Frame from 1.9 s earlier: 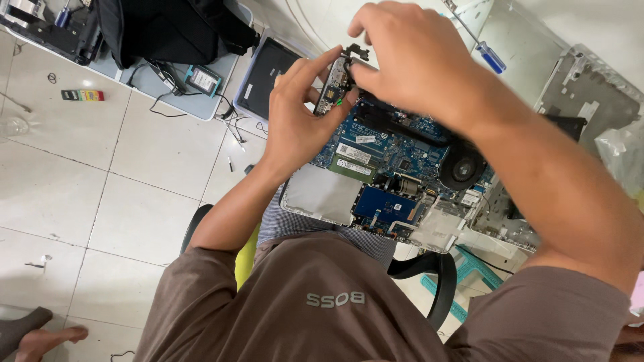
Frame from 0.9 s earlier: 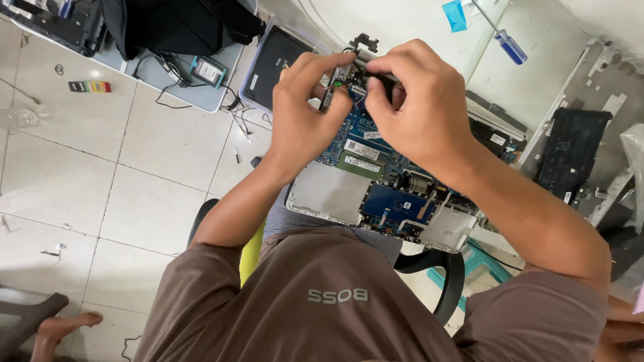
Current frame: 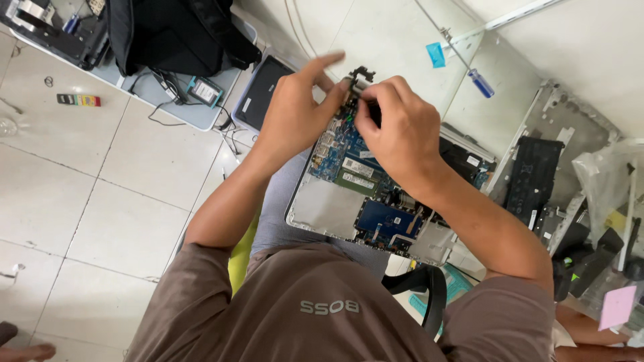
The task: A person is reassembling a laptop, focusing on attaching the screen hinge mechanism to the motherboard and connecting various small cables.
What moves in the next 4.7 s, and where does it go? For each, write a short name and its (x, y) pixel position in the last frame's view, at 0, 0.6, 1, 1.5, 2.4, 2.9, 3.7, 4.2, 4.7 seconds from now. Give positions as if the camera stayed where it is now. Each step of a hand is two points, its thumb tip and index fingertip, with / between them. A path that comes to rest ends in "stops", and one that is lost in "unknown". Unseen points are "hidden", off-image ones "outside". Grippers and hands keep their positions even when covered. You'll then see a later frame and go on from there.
open laptop chassis with blue motherboard: (387, 183) (374, 191) (368, 193) (367, 192) (368, 192) (373, 188) stops
metal screen hinge: (360, 77) (335, 108) (325, 117) stops
left hand: (346, 85)/(342, 55) (321, 120)/(326, 101) (315, 132)/(317, 113) (312, 132)/(317, 115) (315, 136)/(317, 119) (319, 132)/(319, 119) stops
right hand: (364, 100)/(368, 97) (342, 127)/(341, 124) (330, 137)/(331, 137) (336, 132)/(335, 134) (333, 138)/(328, 138) (340, 148)/(327, 132) (330, 129)/(320, 112) (331, 135)/(330, 111) (334, 131)/(323, 116)

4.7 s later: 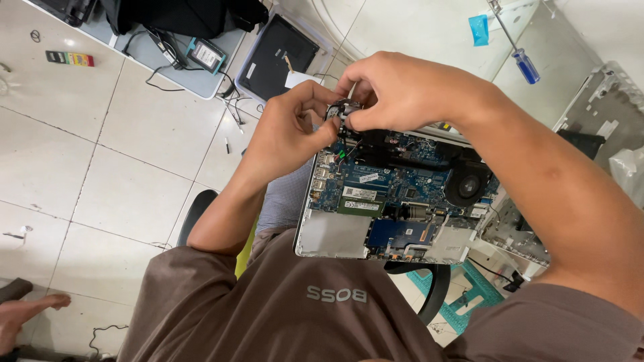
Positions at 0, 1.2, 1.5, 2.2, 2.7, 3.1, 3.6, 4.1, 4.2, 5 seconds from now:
open laptop chassis with blue motherboard: (395, 189) (430, 155) (431, 161) (429, 155) (428, 155) (428, 156) (427, 155) (426, 157) (424, 158) (424, 162)
metal screen hinge: (346, 108) (422, 28) stops
left hand: (336, 121)/(338, 106) (365, 154)/(368, 88) (372, 147)/(375, 74) (400, 98)/(408, 50) (400, 98)/(406, 50) (401, 99)/(412, 46) (401, 99)/(410, 48) (403, 99)/(409, 49) (401, 99)/(408, 50) (402, 94)/(412, 60)
right hand: (352, 122)/(340, 100) (425, 45)/(427, 50) (438, 41)/(438, 32) (408, 59)/(417, 50) (417, 57)/(427, 61) (419, 52)/(421, 72) (415, 58)/(413, 67) (421, 55)/(417, 64) (418, 60)/(414, 67) (419, 64)/(426, 68)

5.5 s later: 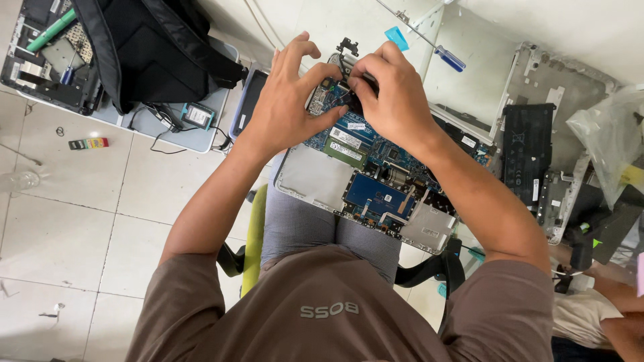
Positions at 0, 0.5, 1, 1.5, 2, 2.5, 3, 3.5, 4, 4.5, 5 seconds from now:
left hand: (344, 106)/(337, 75) (343, 102)/(343, 84) (342, 103)/(342, 87) (340, 103)/(337, 79) (340, 105)/(337, 78) (341, 105)/(341, 80) (341, 101)/(338, 74) (341, 101)/(340, 74) (340, 100)/(339, 75) (340, 99)/(337, 77) (336, 101)/(346, 86)

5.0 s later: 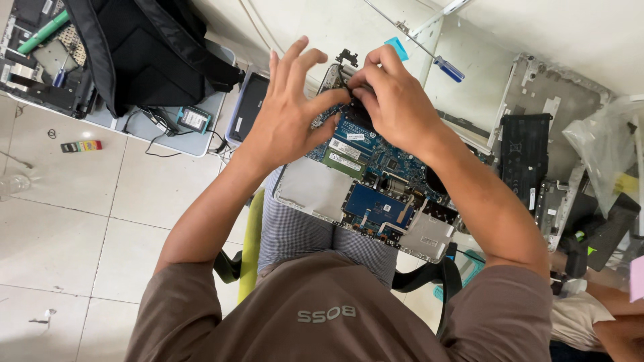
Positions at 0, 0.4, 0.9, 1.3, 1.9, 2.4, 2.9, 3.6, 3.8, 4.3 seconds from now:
left hand: (335, 112)/(346, 98) (338, 114)/(340, 96) (337, 116)/(338, 90) (336, 116)/(337, 90) (339, 115)/(339, 91) (336, 115)/(338, 91) (336, 117)/(339, 92) (345, 128)/(320, 83) (349, 130)/(332, 76) (346, 131)/(335, 68)
right hand: (361, 89)/(357, 85) (352, 94)/(353, 88) (349, 91)/(355, 88) (349, 92)/(352, 88) (354, 92)/(351, 92) (349, 94)/(350, 94) (344, 93)/(361, 73) (349, 73)/(357, 71) (341, 75)/(354, 76) (344, 78)/(358, 81)

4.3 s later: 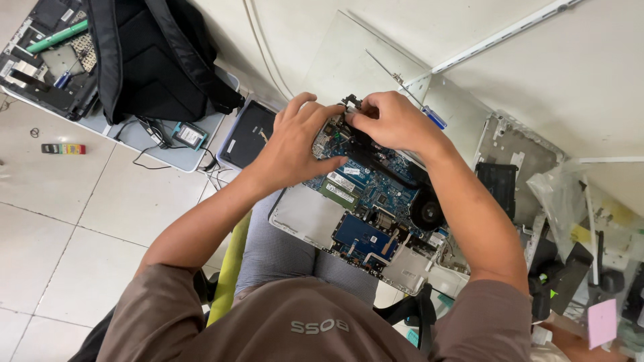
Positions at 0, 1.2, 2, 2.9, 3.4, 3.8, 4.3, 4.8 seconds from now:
open laptop chassis with blue motherboard: (370, 203) (372, 201) (355, 226) (349, 224) stops
metal screen hinge: (351, 104) (351, 105) (319, 145) stops
left hand: (345, 163)/(342, 109) (347, 158)/(341, 112) (309, 154)/(304, 141) (305, 175)/(309, 153) (304, 175)/(308, 151) (307, 175)/(308, 154) (305, 178)/(305, 153) (309, 175)/(307, 154)
right hand: (350, 117)/(359, 121) (353, 121)/(377, 123) (321, 157)/(330, 153) (328, 165)/(318, 163) (334, 156)/(323, 154) (321, 156)/(331, 150) (322, 159)/(337, 148) (326, 157)/(336, 153)

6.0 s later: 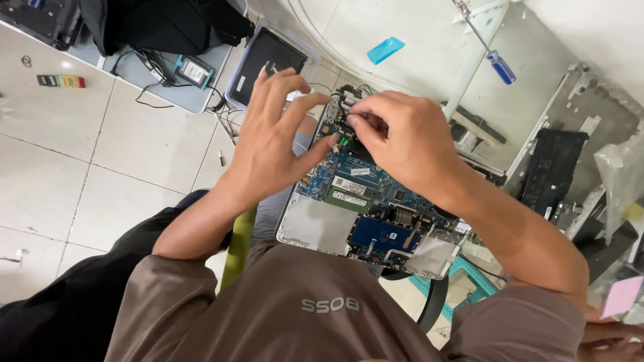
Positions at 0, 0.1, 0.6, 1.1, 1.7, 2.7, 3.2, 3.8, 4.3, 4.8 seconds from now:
left hand: (336, 133)/(325, 100) (333, 135)/(328, 102) (333, 133)/(330, 108) (331, 141)/(331, 111) (329, 140)/(326, 109) (328, 145)/(331, 109) (327, 147)/(330, 112) (332, 145)/(330, 111) stops
right hand: (351, 118)/(353, 118) (348, 120)/(351, 120) (355, 133)/(353, 124) (349, 140)/(349, 135) (348, 142)/(349, 139) (350, 123)/(353, 118) (345, 122)/(339, 122) (349, 120)/(344, 123) (344, 123)/(342, 117) (341, 125)/(341, 122)

